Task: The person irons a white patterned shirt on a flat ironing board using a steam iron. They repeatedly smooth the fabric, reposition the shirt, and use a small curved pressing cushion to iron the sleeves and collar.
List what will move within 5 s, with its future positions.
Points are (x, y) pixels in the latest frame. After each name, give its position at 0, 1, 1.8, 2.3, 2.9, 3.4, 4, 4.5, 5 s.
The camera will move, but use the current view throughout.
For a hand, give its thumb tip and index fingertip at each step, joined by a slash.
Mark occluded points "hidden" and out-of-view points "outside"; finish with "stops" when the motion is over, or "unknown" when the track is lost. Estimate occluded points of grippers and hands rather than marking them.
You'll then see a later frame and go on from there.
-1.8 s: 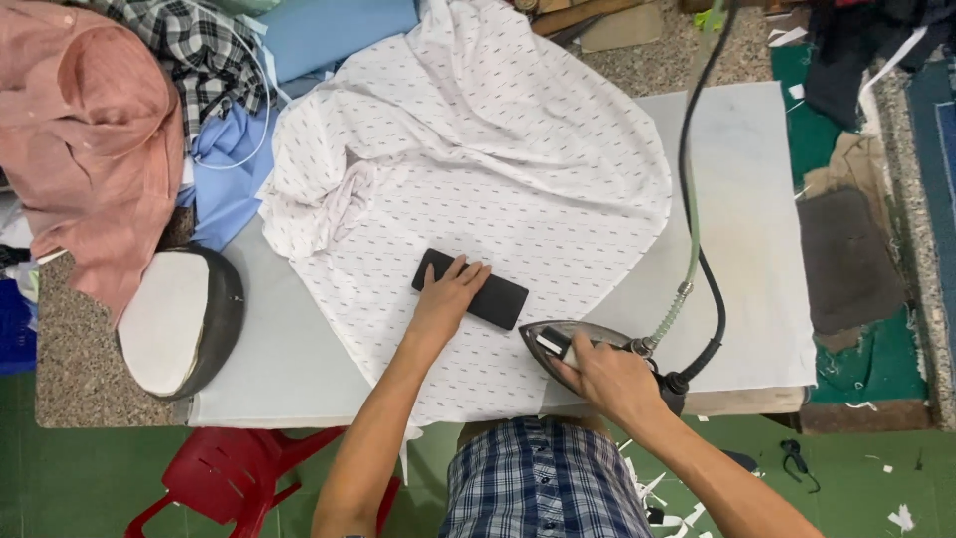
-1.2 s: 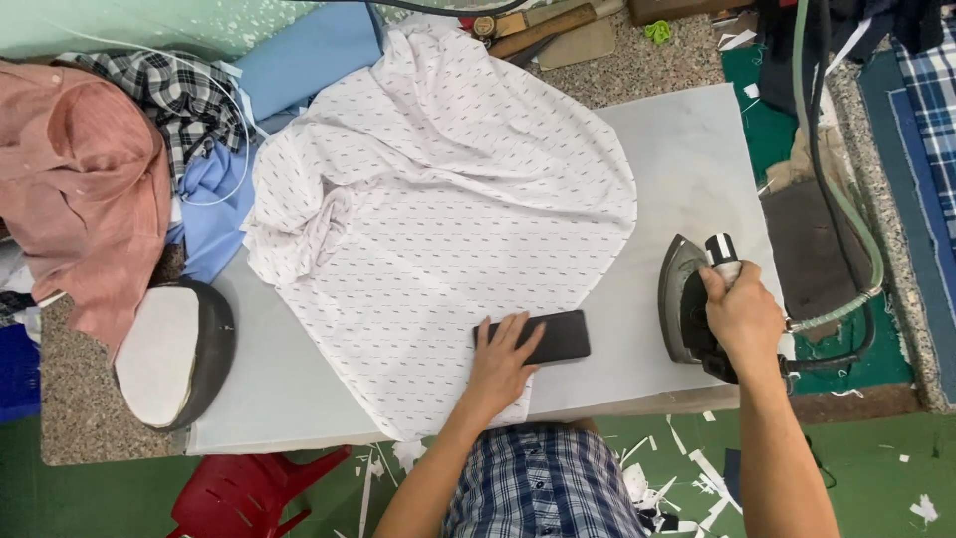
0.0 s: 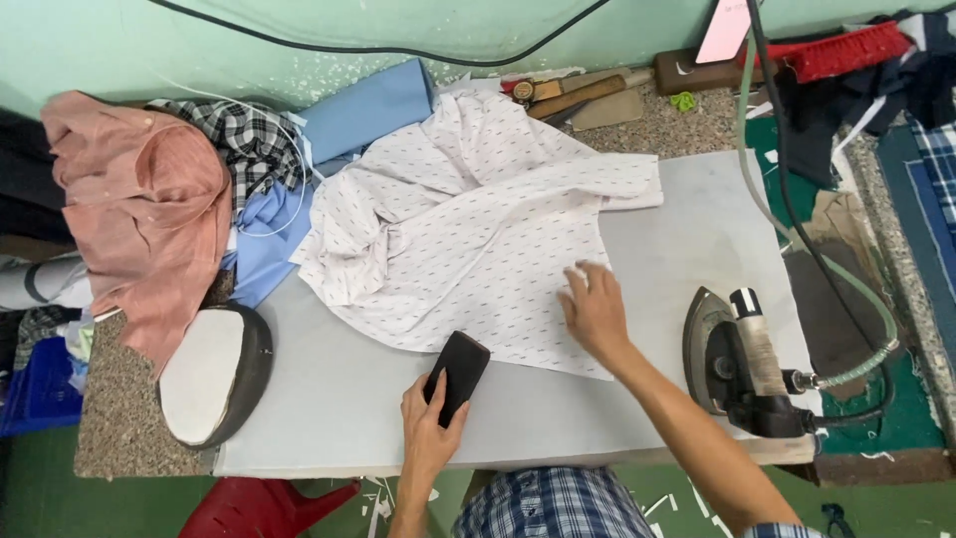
steam iron: (739, 363) (739, 363) (734, 357) (689, 378) (540, 378) (593, 389) (595, 388) (603, 389) (694, 374)
black rectangular pressing block: (456, 377) (331, 405) (376, 390) (564, 459) (458, 376) (500, 377) (500, 378) (502, 377) (571, 378)
left hand: (463, 406)/(443, 372) (456, 384)/(449, 352) (395, 403)/(368, 378) (563, 485)/(589, 454) (459, 402)/(482, 377) (503, 409)/(523, 383) (503, 411)/(524, 376) (503, 410)/(524, 377) (583, 397)/(590, 361)
right hand: (563, 287)/(570, 269) (550, 406)/(569, 371) (765, 385)/(766, 345) (672, 351)/(705, 333) (520, 345)/(540, 357) (588, 351)/(606, 373) (588, 353)/(610, 374) (597, 354)/(615, 376) (685, 336)/(716, 343)

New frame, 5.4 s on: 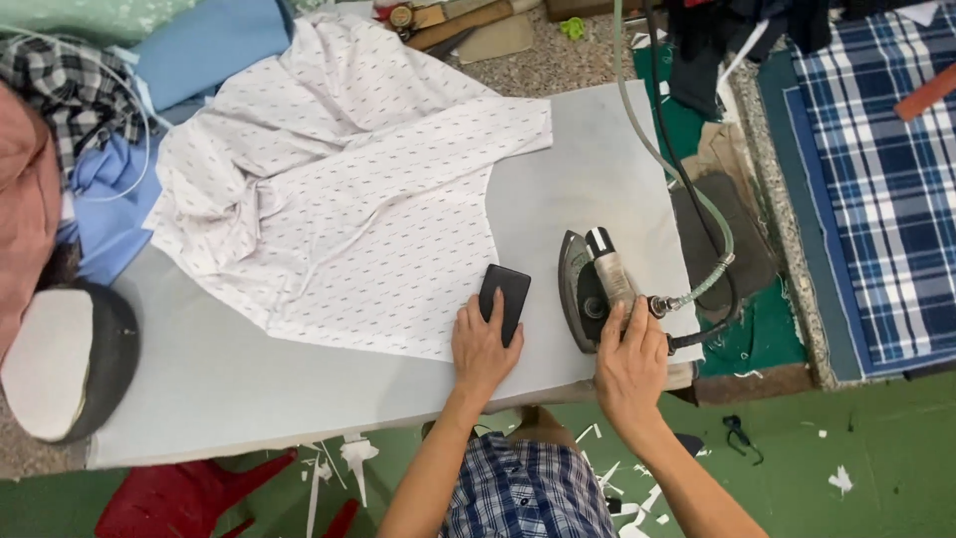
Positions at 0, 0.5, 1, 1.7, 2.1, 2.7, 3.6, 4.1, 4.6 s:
white patterned shirt: (344, 194) (344, 194) (344, 194) (344, 194) (344, 194) (344, 194) (344, 194) (344, 194) (395, 197)
steam iron: (605, 294) (604, 296) (483, 283) (481, 229) (508, 229) (618, 267) (571, 296) (414, 341) (414, 342)
black rectangular pressing block: (499, 311) (477, 367) (464, 366) (470, 320) (481, 316) (495, 226) (336, 320) (333, 312) (333, 312)
left hand: (520, 324)/(499, 292) (494, 386)/(479, 349) (483, 387)/(469, 352) (492, 335)/(474, 302) (503, 329)/(480, 299) (520, 223)/(492, 196) (369, 341)/(363, 321) (520, 363)/(495, 358) (526, 356)/(494, 347)
right hand: (613, 337)/(619, 307) (588, 262)/(613, 250) (462, 257)/(492, 250) (460, 205)/(490, 207) (473, 208)/(499, 209) (641, 316)/(635, 273) (532, 290)/(553, 258) (378, 357)/(376, 330) (375, 356)/(383, 331)

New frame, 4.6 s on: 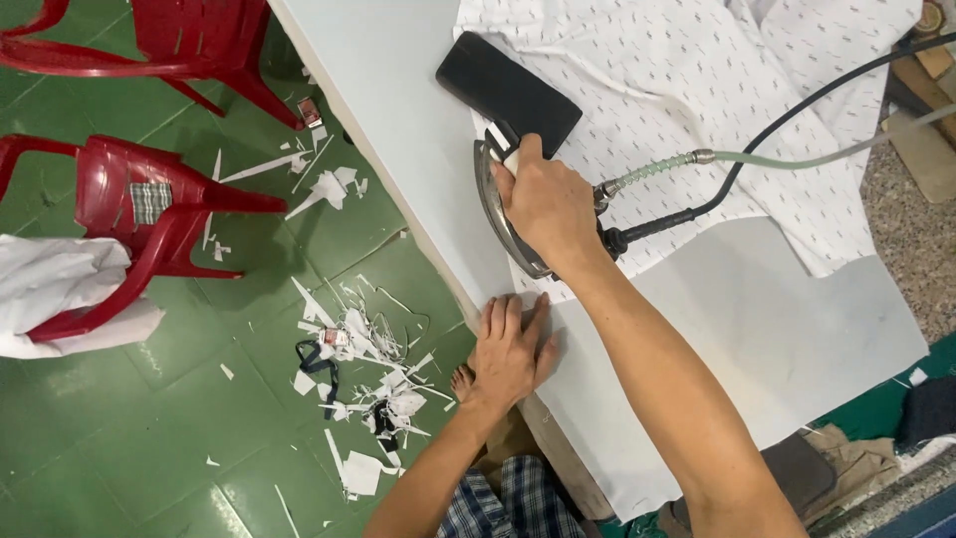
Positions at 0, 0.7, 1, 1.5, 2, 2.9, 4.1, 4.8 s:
white patterned shirt: (687, 105) (679, 90) (683, 104) (680, 93) (680, 93) (680, 93) (662, 77) (694, 160)
steam iron: (530, 206) (568, 258) (579, 271) (590, 295) (622, 349) (619, 432) (770, 372) (767, 383)
black rectangular pressing block: (509, 94) (509, 94) (509, 94) (509, 94) (509, 94) (635, 316) (837, 362) (837, 362)
left hand: (553, 335)/(547, 297) (543, 344)/(541, 306) (544, 344)/(539, 304) (549, 345)/(537, 299) (518, 199)/(531, 148) (596, 332)/(630, 310) outside outside/(428, 4)
right hand: (500, 167)/(526, 163) (536, 219)/(570, 226) (552, 238)/(585, 248) (567, 266)/(597, 276) (597, 328)/(619, 333) (665, 411)/(655, 436) (790, 313)/(843, 326) (594, 277)/(627, 280)

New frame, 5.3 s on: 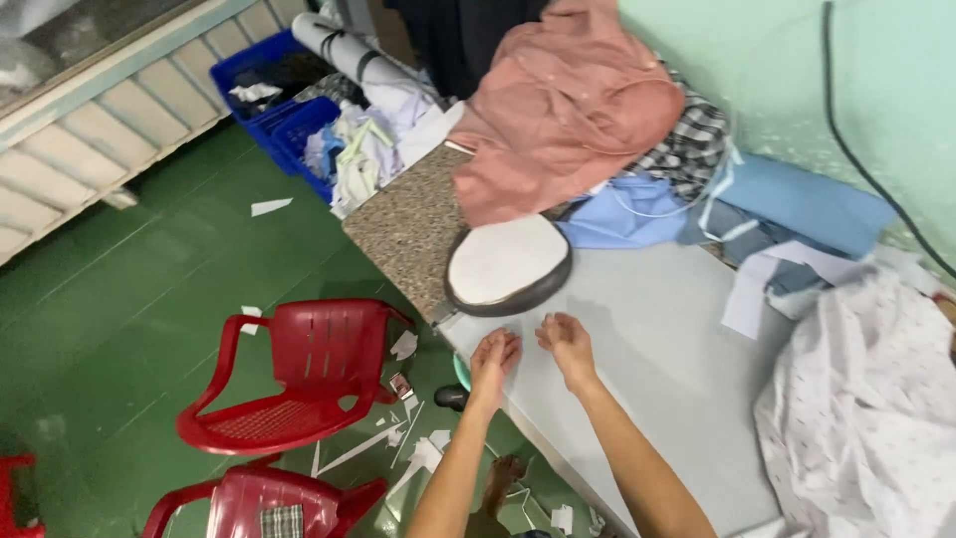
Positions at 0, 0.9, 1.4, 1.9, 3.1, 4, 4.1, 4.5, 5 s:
white patterned shirt: (866, 411) (866, 411) (875, 447) (839, 435) (660, 388) (643, 370) (640, 372) (655, 404) (639, 389)
oval white and black pressing cushion: (508, 265) outside outside outside (836, 516) outside outside outside outside
left hand: (501, 337)/(506, 329) (629, 377)/(630, 372) (801, 430)/(771, 421) (669, 328)/(681, 323) (721, 500)/(698, 457) (655, 459)/(662, 438) (672, 481)/(681, 463) outside (688, 339)/(682, 336)
right hand: (550, 318)/(555, 320) outside unknown

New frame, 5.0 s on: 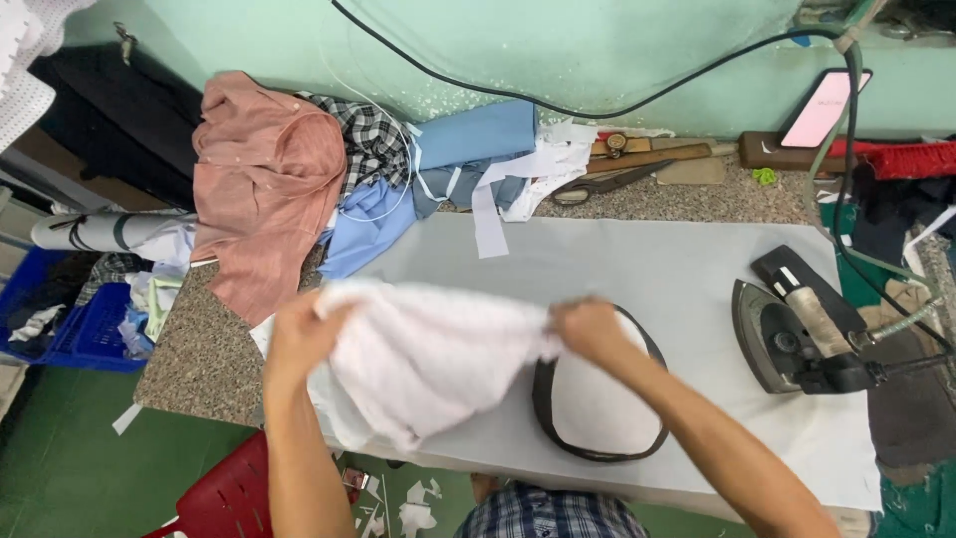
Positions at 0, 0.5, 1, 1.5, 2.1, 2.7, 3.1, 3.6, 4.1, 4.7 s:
white patterned shirt: (418, 359) (469, 309) (472, 316) (467, 295) (461, 326) (469, 323) (469, 323) (469, 323) (470, 315) (462, 225)
white fabric strip: (485, 188) (485, 188) (485, 188) (485, 188) (485, 188) (495, 162) (466, 139) outside hidden hidden
left hand: (351, 316)/(351, 315) (383, 398)/(388, 386) (533, 413)/(532, 393) (421, 353)/(446, 341) (500, 368)/(504, 356) (464, 259)/(459, 242) (445, 257)/(447, 244) (525, 377)/(534, 373) (550, 461)/(537, 421) (403, 261)/(418, 237)
right hand: (558, 327)/(572, 327) (661, 378)/(640, 376) (616, 376)/(612, 352) (642, 330)/(642, 332) (611, 400)/(612, 390) (490, 203)/(488, 199) (507, 148)/(497, 146) outside (676, 455)/(654, 433) (664, 247)/(658, 246)

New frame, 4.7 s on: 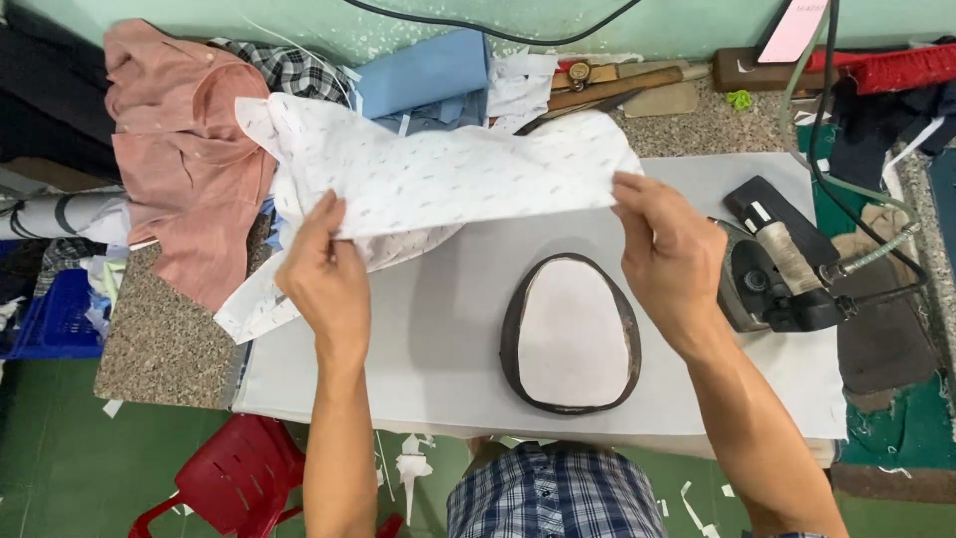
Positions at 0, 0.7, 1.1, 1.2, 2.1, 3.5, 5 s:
white patterned shirt: (411, 179) (442, 264) (438, 258) (435, 266) (443, 262) (455, 240) (506, 233)
steam iron: (777, 279) (777, 279) (777, 279) (777, 279) (777, 279) (699, 397) (573, 341)
black rectangular pressing block: (780, 220) (780, 220) (780, 220) (780, 220) (780, 220) (780, 220) (692, 210)
left hand: (330, 230)/(342, 202) (432, 386)/(431, 362) (561, 401)/(541, 365) (553, 399)/(533, 368) (596, 398)/(575, 360) (605, 439)/(620, 403) (657, 238)/(673, 208)
right hand: (619, 196)/(611, 195) (564, 410)/(568, 389) (573, 266)/(588, 239) (573, 257)/(589, 240) (578, 253)/(579, 235) (707, 359)/(725, 371) (564, 286)/(583, 313)

